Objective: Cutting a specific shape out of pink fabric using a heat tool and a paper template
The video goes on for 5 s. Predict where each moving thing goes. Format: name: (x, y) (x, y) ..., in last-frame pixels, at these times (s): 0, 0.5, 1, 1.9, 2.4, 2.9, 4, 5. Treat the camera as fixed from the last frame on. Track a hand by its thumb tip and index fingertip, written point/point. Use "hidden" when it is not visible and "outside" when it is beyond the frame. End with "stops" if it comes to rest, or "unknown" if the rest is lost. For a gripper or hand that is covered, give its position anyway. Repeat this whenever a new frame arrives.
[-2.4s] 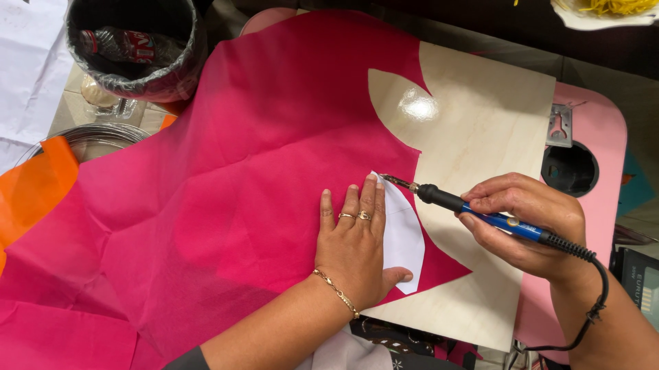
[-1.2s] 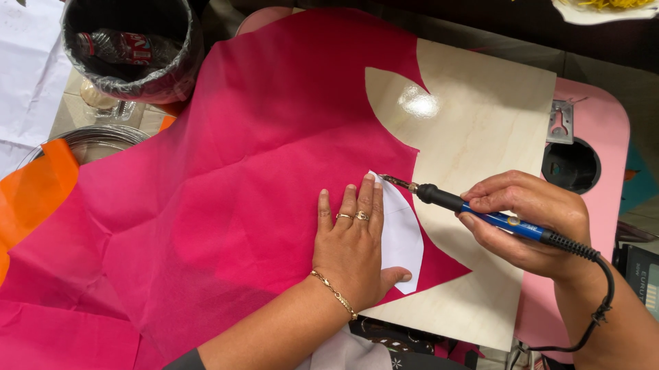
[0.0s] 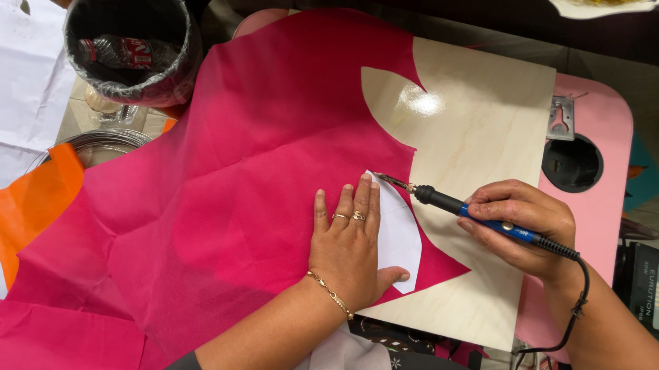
blue and black soldering iron: (462, 209) (477, 221) (478, 224) (488, 233) (491, 238) (489, 241) (484, 245) (461, 213)
left hand: (408, 276)/(374, 186) (408, 276)/(380, 188) (408, 274)/(382, 188) (408, 275)/(385, 190) (409, 275)/(388, 192) (409, 276)/(395, 196) stops
right hand: (461, 225)/(470, 214) (474, 238)/(484, 227) (474, 239)/(487, 230) (485, 249)/(497, 240) (487, 253)/(500, 244) (486, 256)/(498, 248) (485, 263)/(494, 253) (459, 231)/(469, 220)

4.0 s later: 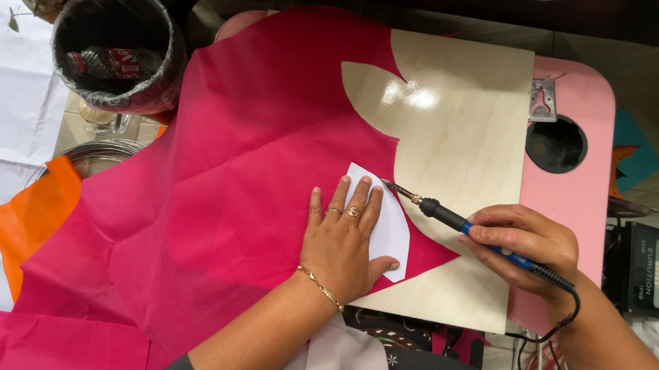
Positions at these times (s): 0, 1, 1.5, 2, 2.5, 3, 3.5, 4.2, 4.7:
blue and black soldering iron: (464, 227) (440, 197) (441, 198) (456, 209) (465, 218) (466, 231) (459, 247) (460, 253) (463, 261)
right hand: (467, 245)/(474, 235) (439, 215)/(447, 203) (441, 218)/(448, 204) (458, 229)/(464, 216) (469, 238)/(473, 225) (470, 250)/(473, 239) (457, 264)/(465, 254) (461, 268)/(468, 262) (463, 277)/(470, 269)

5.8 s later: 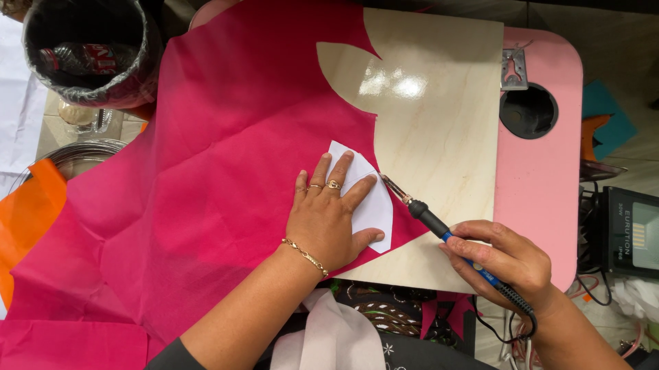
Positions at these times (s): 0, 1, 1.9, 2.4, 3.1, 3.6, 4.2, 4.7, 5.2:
blue and black soldering iron: (446, 235) (437, 212) (439, 218) (445, 228) (441, 241) (441, 247) (441, 253) (440, 261) (440, 268)
right hand: (445, 248)/(452, 243) (437, 228)/(443, 220) (440, 232)/(445, 227) (444, 242)/(449, 235) (440, 253)/(446, 247) (440, 258)/(445, 252) (439, 267)/(445, 259) (436, 272)/(444, 268) (437, 281)/(443, 275)

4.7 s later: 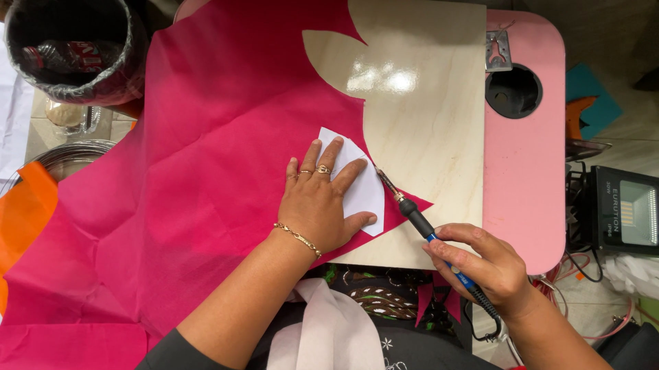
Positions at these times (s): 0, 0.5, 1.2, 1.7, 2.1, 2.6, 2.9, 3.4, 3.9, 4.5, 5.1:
blue and black soldering iron: (431, 237) (431, 245) (431, 251) (432, 259) (434, 265) (434, 266) (433, 262) (430, 253) (431, 259) (431, 266) (431, 273)
left hand: (376, 219)/(363, 161) (376, 220)/(363, 163) (376, 221)/(363, 162) (376, 220)/(363, 163) (376, 222)/(363, 163) (377, 221)/(368, 173) (377, 221)/(367, 173) (376, 220)/(368, 172) (377, 219)/(367, 172) (374, 219)/(371, 186) (374, 219)/(373, 191)
right hand: (428, 249)/(435, 243) (429, 257)/(434, 250) (431, 263)/(435, 256) (430, 270)/(436, 266) (433, 276)/(438, 271) (432, 279)/(438, 273) (432, 274)/(438, 269) (428, 265)/(432, 259) (429, 270)/(436, 265) (430, 278)/(435, 275) (430, 286)/(436, 281)

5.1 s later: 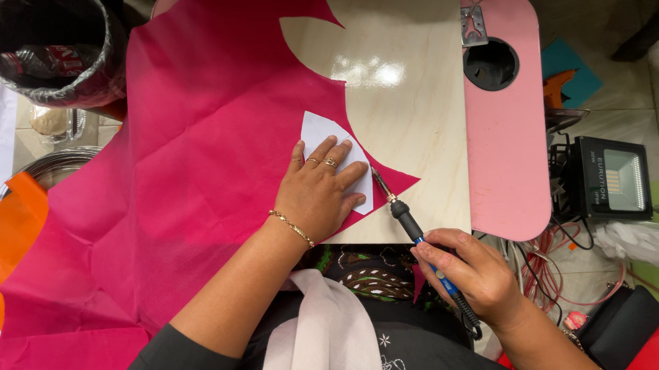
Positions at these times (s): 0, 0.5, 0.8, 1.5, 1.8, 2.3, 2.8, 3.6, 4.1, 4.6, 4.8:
blue and black soldering iron: (418, 241) (418, 246) (416, 249) (410, 259) (409, 263) (407, 264) (402, 264) (399, 274) (399, 279) (398, 284) (398, 288)
left hand: (361, 197)/(359, 170) (362, 197)/(362, 171) (368, 209)/(363, 168) stops
right hand: (417, 253)/(423, 247) (419, 260)/(422, 252) (416, 263)/(418, 255) (409, 271)/(411, 266) (407, 276)/(410, 270) (405, 276)/(408, 269) (401, 274)/(403, 269) (400, 285)/(399, 281) (399, 289)/(399, 285) (399, 297)/(400, 294) (398, 300)/(399, 297)

